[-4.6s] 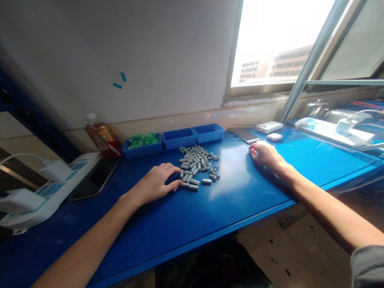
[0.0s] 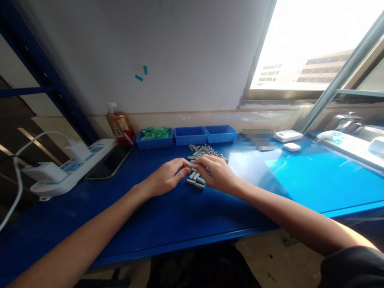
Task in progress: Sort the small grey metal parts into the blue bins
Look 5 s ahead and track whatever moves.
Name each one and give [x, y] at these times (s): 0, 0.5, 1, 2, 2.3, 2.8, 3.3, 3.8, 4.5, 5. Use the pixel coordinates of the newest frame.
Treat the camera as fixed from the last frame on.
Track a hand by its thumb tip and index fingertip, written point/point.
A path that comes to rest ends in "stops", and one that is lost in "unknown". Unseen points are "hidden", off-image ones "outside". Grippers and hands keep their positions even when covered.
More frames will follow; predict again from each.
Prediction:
small grey metal cylinder: [192, 166] [190, 161] [202, 144] [200, 134] hidden hidden hidden hidden hidden hidden
small grey metal cylinder: hidden hidden hidden [192, 170] [187, 161] [198, 124] hidden hidden hidden hidden
small grey metal cylinder: hidden hidden hidden hidden hidden [190, 181] [193, 181] [187, 164] hidden hidden
left hand: [190, 170]/[191, 170] [188, 164]/[189, 158] [187, 176]/[187, 170] [190, 173]/[190, 171] [185, 161]/[186, 164] [191, 184]/[191, 177] [190, 182]/[188, 180] [187, 164]/[187, 170] [181, 173]/[184, 175] [185, 166]/[178, 164]
right hand: [195, 166]/[196, 168] [192, 163]/[190, 163] [201, 145]/[202, 140] [198, 138]/[200, 133] [189, 168]/[188, 163] [200, 124]/[201, 121] [195, 156]/[199, 162] [190, 170]/[188, 167] [191, 174]/[187, 164] [189, 167]/[187, 165]

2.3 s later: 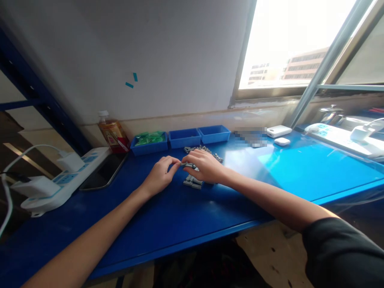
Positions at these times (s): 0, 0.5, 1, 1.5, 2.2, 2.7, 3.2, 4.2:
small grey metal cylinder: [182, 164] [190, 127] hidden hidden hidden hidden hidden hidden
small grey metal cylinder: hidden [187, 183] [189, 183] [182, 167] hidden hidden hidden hidden
small grey metal cylinder: [197, 186] [197, 186] [197, 186] [197, 186] [197, 186] [197, 186] [198, 188] [186, 169]
left hand: [181, 164]/[181, 167] [188, 186]/[187, 179] [186, 184]/[185, 182] [181, 166]/[183, 172] [178, 176]/[180, 178] [180, 169]/[174, 167] [195, 191]/[199, 185] [184, 170]/[182, 169]
right hand: [184, 170]/[183, 165] [192, 127]/[194, 124] [190, 158]/[194, 164] [185, 172]/[184, 170] [187, 176]/[183, 167] [185, 170]/[183, 168] [186, 135]/[191, 128] [190, 172]/[187, 167]

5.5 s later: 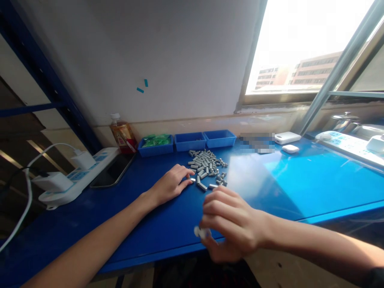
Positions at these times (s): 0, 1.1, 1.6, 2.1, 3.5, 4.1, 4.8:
white wireless earbud: [199, 232] [136, 205] stops
small grey metal cylinder: [193, 180] [192, 165] [191, 165] [202, 152] hidden hidden hidden
small grey metal cylinder: hidden hidden hidden hidden hidden [192, 172] [189, 163]
left hand: [191, 182]/[195, 177] [196, 165]/[194, 162] [189, 160]/[190, 163] [191, 174]/[192, 173] [192, 175]/[197, 167] [189, 174]/[192, 170] [188, 164]/[188, 162]
right hand: [199, 229]/[198, 225] [197, 175]/[194, 169] [198, 167]/[192, 167] [201, 156]/[201, 152] [200, 141]/[201, 140] [202, 137]/[205, 138] [194, 172]/[192, 167]

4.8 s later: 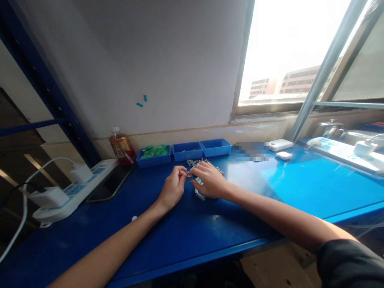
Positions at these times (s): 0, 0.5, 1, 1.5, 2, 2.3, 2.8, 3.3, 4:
small grey metal cylinder: [187, 173] [188, 175] [199, 147] hidden hidden hidden hidden hidden hidden
small grey metal cylinder: hidden hidden hidden [187, 173] [187, 173] [188, 170] [199, 148] hidden hidden
small grey metal cylinder: hidden hidden hidden hidden hidden hidden [194, 185] [188, 184] [187, 175]
left hand: [185, 174]/[186, 172] [185, 172]/[186, 171] [186, 181]/[190, 175] [183, 175]/[183, 174] [185, 171]/[184, 171] [188, 173]/[186, 170] [194, 185]/[194, 186] [191, 189]/[193, 181] [183, 172]/[184, 168]
right hand: [192, 182]/[189, 177] [191, 180]/[191, 176] [199, 148]/[200, 148] [198, 157]/[199, 154] [192, 176]/[192, 173] [192, 171]/[192, 169] [199, 147]/[200, 147] [199, 148]/[200, 147] [189, 175]/[188, 171]

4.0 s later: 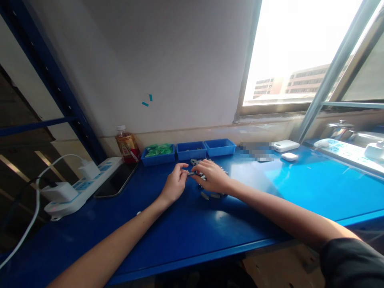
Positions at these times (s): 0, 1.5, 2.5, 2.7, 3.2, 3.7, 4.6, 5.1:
small grey metal cylinder: hidden [205, 184] [205, 184] [204, 185] [191, 170] [192, 162] hidden hidden
small grey metal cylinder: hidden hidden hidden hidden hidden hidden [193, 173] [195, 159]
left hand: [187, 171]/[188, 167] [201, 186]/[202, 187] [202, 190]/[206, 183] [201, 186]/[201, 184] [189, 171]/[189, 172] [192, 172]/[191, 169] [191, 172]/[188, 172] [194, 177]/[197, 170]
right hand: [193, 174]/[192, 170] [201, 149]/[200, 149] [203, 150]/[203, 149] [202, 145]/[202, 144] [196, 166]/[193, 162] [194, 163]/[194, 162] [192, 175]/[193, 174] [196, 161]/[198, 160]

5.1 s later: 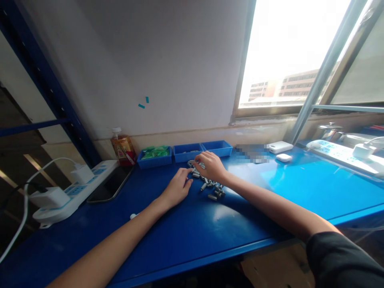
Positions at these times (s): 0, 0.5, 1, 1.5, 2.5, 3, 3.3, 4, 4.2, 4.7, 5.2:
small grey metal cylinder: [192, 162] [199, 150] hidden hidden hidden hidden hidden hidden hidden hidden hidden
small grey metal cylinder: hidden [193, 183] [185, 174] [188, 171] hidden hidden hidden hidden hidden hidden hidden
small grey metal cylinder: hidden hidden hidden hidden [192, 176] [187, 168] [195, 142] hidden hidden hidden hidden
small grey metal cylinder: hidden hidden hidden hidden hidden hidden hidden hidden [187, 166] [193, 148] hidden
left hand: [192, 179]/[194, 172] [194, 183]/[193, 184] [185, 172]/[184, 174] [188, 173]/[187, 172] [190, 177]/[191, 177] [186, 168]/[186, 167] [192, 173]/[194, 165] [185, 172]/[187, 173] [186, 170]/[187, 164] [196, 175]/[192, 169] [190, 169]/[191, 172]
right hand: [194, 163]/[196, 162] [199, 150]/[202, 149] [188, 179]/[188, 176] [190, 173]/[190, 171] [195, 174]/[195, 172] [191, 169]/[191, 168] [194, 146]/[195, 143] [194, 172]/[193, 170] [193, 173]/[191, 168] [195, 150]/[196, 149] [196, 176]/[194, 172]

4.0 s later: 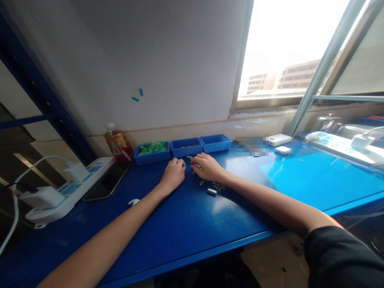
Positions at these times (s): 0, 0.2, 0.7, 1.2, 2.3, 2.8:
small grey metal cylinder: hidden [185, 161] [192, 142] hidden hidden hidden
left hand: [184, 167]/[186, 168] [185, 165]/[186, 159] [195, 170]/[191, 164] [189, 164]/[190, 167] [191, 169]/[193, 168] [188, 161]/[187, 160]
right hand: [192, 167]/[192, 165] [192, 168]/[190, 163] [193, 145]/[194, 143] [195, 171]/[193, 166] [195, 163]/[195, 161] [193, 164]/[190, 163]

